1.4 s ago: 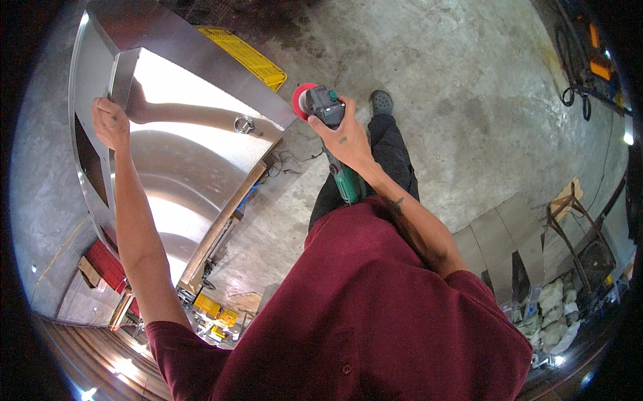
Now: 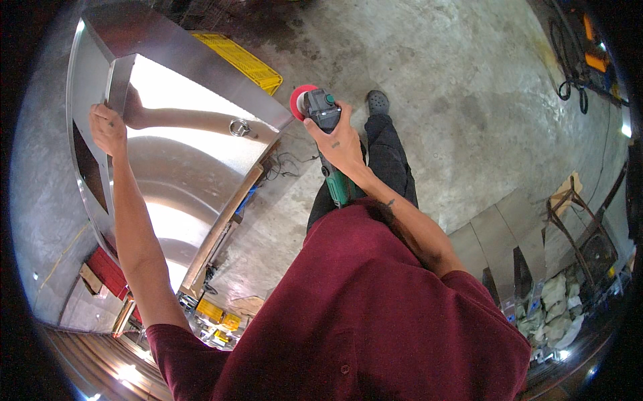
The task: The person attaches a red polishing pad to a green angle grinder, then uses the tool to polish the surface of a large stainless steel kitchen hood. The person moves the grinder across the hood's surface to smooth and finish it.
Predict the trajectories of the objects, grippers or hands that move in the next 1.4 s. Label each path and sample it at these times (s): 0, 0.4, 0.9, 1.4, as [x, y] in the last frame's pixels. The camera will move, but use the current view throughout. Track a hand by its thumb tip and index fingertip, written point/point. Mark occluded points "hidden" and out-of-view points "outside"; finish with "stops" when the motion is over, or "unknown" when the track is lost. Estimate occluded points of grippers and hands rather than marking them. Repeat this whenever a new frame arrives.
green angle grinder with red polishing pad: [325, 138] [324, 140] [355, 146] [341, 173]
left hand: [99, 106]/[102, 106] [100, 103]/[104, 104] [102, 89]/[106, 89] [109, 69]/[113, 73]
right hand: [307, 122]/[337, 103] [304, 133]/[336, 108] [351, 121]/[367, 111] [338, 158]/[374, 144]

